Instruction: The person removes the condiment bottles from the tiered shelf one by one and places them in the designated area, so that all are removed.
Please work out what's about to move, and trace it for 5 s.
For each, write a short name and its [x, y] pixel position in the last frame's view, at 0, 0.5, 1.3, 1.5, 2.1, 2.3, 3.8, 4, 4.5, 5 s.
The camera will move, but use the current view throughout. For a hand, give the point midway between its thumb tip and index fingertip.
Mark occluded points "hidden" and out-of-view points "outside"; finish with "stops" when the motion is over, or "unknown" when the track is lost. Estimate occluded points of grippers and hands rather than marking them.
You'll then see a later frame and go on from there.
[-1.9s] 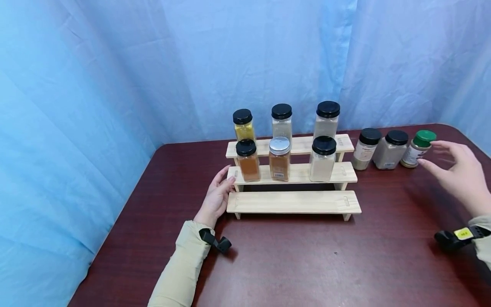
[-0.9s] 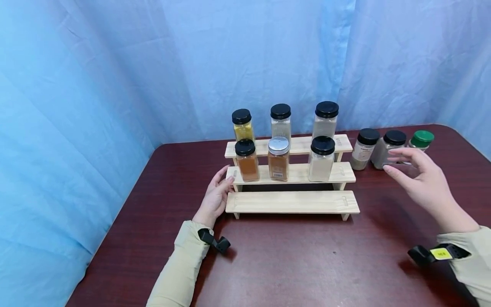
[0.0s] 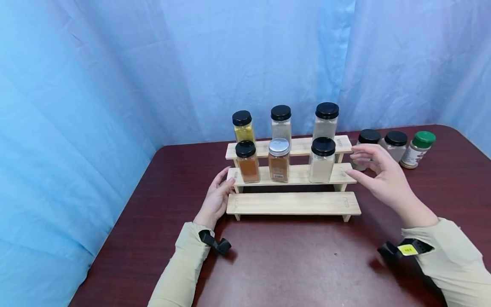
black-lidded jar of cream powder: [322, 160] [322, 160] [322, 160] [322, 160] [322, 160] [322, 160] [325, 166] [330, 168] [347, 175] [361, 182]
right hand: [352, 160] [338, 155] [323, 156] [322, 156] [323, 155] [323, 155] [328, 164] [331, 165] [351, 173] [363, 179]

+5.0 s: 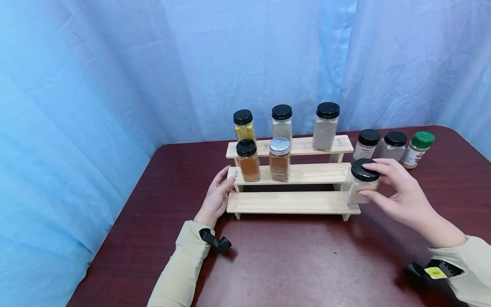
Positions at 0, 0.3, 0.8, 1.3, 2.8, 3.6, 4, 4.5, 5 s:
black-lidded jar of cream powder: [361, 182] [367, 186] [375, 185] [375, 183] [373, 173] stops
right hand: [364, 179] [366, 182] [378, 181] [378, 178] [377, 169] [378, 167] [381, 164] [382, 159] [371, 162]

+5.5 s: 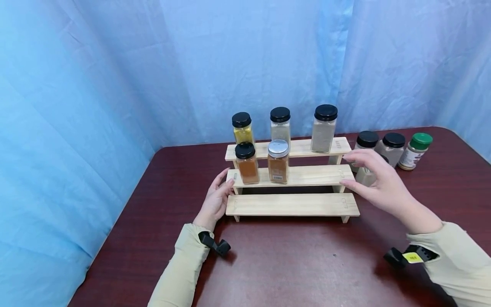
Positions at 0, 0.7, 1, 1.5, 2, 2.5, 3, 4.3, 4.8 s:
right hand: [345, 171] [313, 169] [302, 165] [289, 161] [286, 159] stops

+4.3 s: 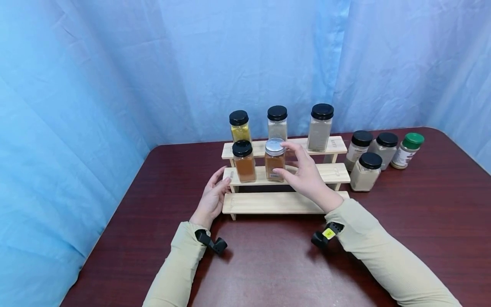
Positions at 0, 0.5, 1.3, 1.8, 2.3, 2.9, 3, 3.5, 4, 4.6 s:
silver-lidded jar of brown spice: [275, 160] [274, 163] [279, 167] [286, 172] [290, 179] [313, 189] [319, 191] [342, 194] [365, 194] [387, 191]
right hand: [281, 157] [280, 160] [286, 164] [292, 171] [297, 177] [320, 188] [326, 189] [350, 192] [374, 190] [394, 183]

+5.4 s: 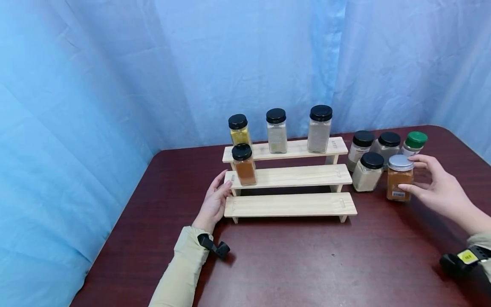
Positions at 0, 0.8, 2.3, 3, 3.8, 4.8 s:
silver-lidded jar of brown spice: [400, 178] [394, 170] stops
right hand: [405, 171] [405, 164] [407, 162] [407, 152] [344, 157] [273, 162]

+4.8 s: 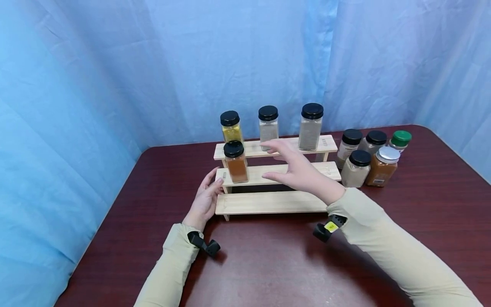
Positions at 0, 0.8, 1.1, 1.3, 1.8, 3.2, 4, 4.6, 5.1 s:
black-lidded jar of orange-brown spice: [236, 162] [236, 162] [236, 162] [235, 162] [235, 162] [239, 163] [258, 174] [288, 189] [316, 197]
right hand: [265, 160] [245, 158] [242, 159] [242, 160] [242, 159] [244, 160] [265, 171] [295, 187] [323, 195]

